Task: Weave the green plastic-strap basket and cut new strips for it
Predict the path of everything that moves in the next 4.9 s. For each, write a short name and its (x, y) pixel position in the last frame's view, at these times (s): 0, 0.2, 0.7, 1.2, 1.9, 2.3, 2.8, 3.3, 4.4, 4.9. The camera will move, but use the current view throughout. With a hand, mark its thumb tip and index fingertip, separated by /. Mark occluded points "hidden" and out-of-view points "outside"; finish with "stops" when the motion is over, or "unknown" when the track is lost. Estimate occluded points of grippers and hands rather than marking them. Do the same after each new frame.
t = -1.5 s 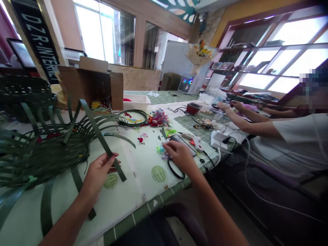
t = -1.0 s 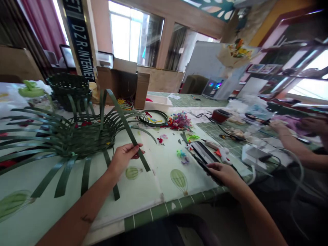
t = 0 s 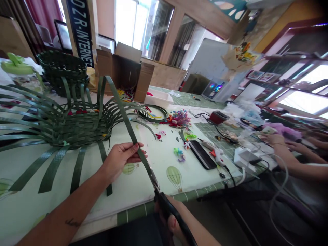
black-handled scissors: (162, 201) (162, 200) (162, 199) (157, 184) (141, 166) (139, 163) (138, 161) (138, 161) (139, 169) (141, 167)
long green plastic strap: (125, 116) (125, 116) (125, 116) (114, 111) (115, 103) (112, 103) (111, 103) (112, 101) (116, 104) (122, 104)
left hand: (140, 144)/(143, 146) (140, 145)/(143, 146) (141, 146)/(143, 147) (132, 137)/(136, 138) (126, 132)/(130, 132) (124, 129)/(127, 131) (123, 130)/(126, 131) (123, 130)/(127, 131) (126, 134)/(130, 136) (131, 137)/(135, 140)
right hand: (171, 217)/(157, 212) (170, 215)/(156, 209) (168, 215)/(156, 209) (157, 195)/(156, 204) (141, 173)/(141, 188) (138, 170)/(134, 179) (137, 168)/(133, 175) (136, 170)/(135, 180) (136, 175)/(140, 192) (137, 173)/(142, 189)

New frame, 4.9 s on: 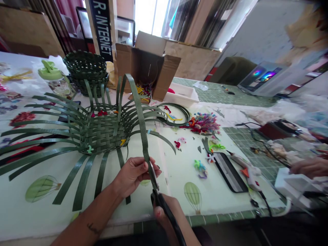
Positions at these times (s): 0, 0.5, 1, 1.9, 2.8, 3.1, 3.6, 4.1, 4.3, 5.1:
black-handled scissors: (159, 199) (159, 200) (159, 205) (157, 206) (160, 203) (160, 201) (158, 208) (158, 204) (159, 203) (158, 200)
long green plastic strap: (141, 120) (146, 120) (140, 120) (143, 123) (143, 126) (146, 126) (140, 129) stops
left hand: (150, 162)/(154, 162) (146, 156)/(152, 152) (145, 159)/(149, 156) (146, 163)/(151, 160) (152, 167)/(156, 166) (150, 160)/(157, 157) (148, 166)/(151, 159) (150, 166)/(154, 163) stops
right hand: (156, 208)/(159, 214) (153, 211)/(163, 216) (154, 218)/(162, 221) (148, 216)/(158, 221) (149, 209)/(160, 213) (149, 209)/(162, 215) (150, 218)/(159, 225) (152, 219)/(158, 218) (152, 221)/(157, 215) (148, 204)/(156, 209)

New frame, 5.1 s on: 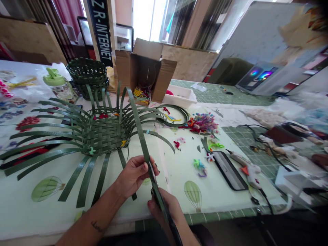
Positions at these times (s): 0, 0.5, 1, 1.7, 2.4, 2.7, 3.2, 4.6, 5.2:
black-handled scissors: (158, 197) (158, 199) (159, 204) (156, 200) (159, 193) (160, 193) (160, 196) (162, 201) (163, 199)
long green plastic strap: (139, 129) (140, 130) (145, 135) (137, 130) (135, 129) (139, 131) (141, 131) (145, 132) (148, 135)
left hand: (150, 164)/(154, 161) (150, 165)/(154, 161) (147, 161)/(151, 161) (143, 155)/(147, 153) (148, 158)/(151, 158) (150, 159)/(153, 160) (150, 162)/(155, 162) (153, 165)/(157, 163) (157, 170)/(161, 168)
right hand: (148, 200)/(156, 206) (147, 201)/(162, 211) (149, 208)/(161, 217) (147, 203)/(155, 210) (152, 195)/(157, 208) (153, 195)/(159, 209) (150, 194)/(161, 208) (149, 200)/(161, 210) (149, 196)/(159, 209)

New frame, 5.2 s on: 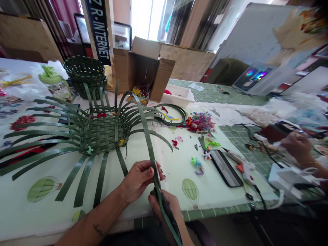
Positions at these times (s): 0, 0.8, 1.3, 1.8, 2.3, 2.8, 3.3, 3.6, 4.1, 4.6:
black-handled scissors: (161, 197) (162, 201) (163, 206) (161, 202) (164, 199) (164, 197) (163, 204) (162, 196) (162, 194) (162, 198)
long green plastic strap: (147, 133) (145, 133) (143, 136) (141, 136) (146, 136) (149, 136) (141, 136) (140, 137) (141, 138) (143, 138)
left hand: (156, 168)/(159, 166) (150, 157)/(156, 153) (152, 168)/(155, 162) (152, 168)/(154, 163) (157, 174)/(160, 169) (158, 171)/(162, 166) (149, 158)/(152, 155) (149, 157)/(151, 154) (151, 162)/(154, 159) (153, 165)/(157, 162)
right hand: (148, 194)/(157, 206) (151, 197)/(164, 212) (151, 205)/(162, 215) (148, 199)/(161, 211) (150, 196)/(162, 206) (152, 194)/(165, 206) (150, 203)/(165, 213) (152, 193)/(158, 208) (152, 192)/(162, 207) (147, 197)/(165, 209)

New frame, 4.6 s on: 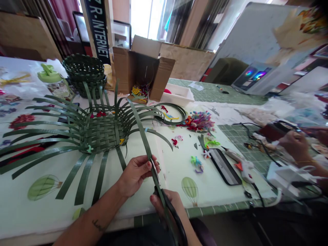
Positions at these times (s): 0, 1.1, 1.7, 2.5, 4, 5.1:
black-handled scissors: (162, 196) (166, 198) (163, 193) (167, 185) (169, 202) (167, 196)
long green plastic strap: (143, 136) (140, 140) (141, 138) (146, 139) (143, 145) (148, 143)
left hand: (154, 163)/(157, 160) (153, 159)/(155, 157) (153, 162)/(156, 160) (159, 165)/(161, 163) (157, 176)/(159, 171) (162, 181)/(163, 175)
right hand: (148, 195)/(165, 206) (159, 198)/(166, 215) (152, 193)/(162, 206) (156, 185)/(166, 200) (156, 208)/(170, 213) (153, 199)/(167, 206)

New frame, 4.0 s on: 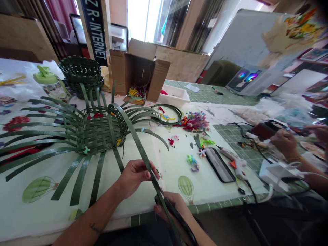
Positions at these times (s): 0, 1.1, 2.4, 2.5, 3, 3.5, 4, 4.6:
left hand: (152, 174)/(155, 170) (158, 179)/(159, 173) (151, 172)/(155, 167) (151, 171)/(154, 166) (155, 177)/(158, 172) (156, 178)/(159, 172) (145, 166)/(148, 161) (145, 168)/(149, 163)
right hand: (152, 205)/(165, 210) (149, 197)/(163, 204) (151, 203)/(164, 209) (151, 201)/(164, 210) (150, 203)/(165, 210) (150, 200)/(165, 210) (152, 214)/(168, 216) (148, 200)/(160, 208)

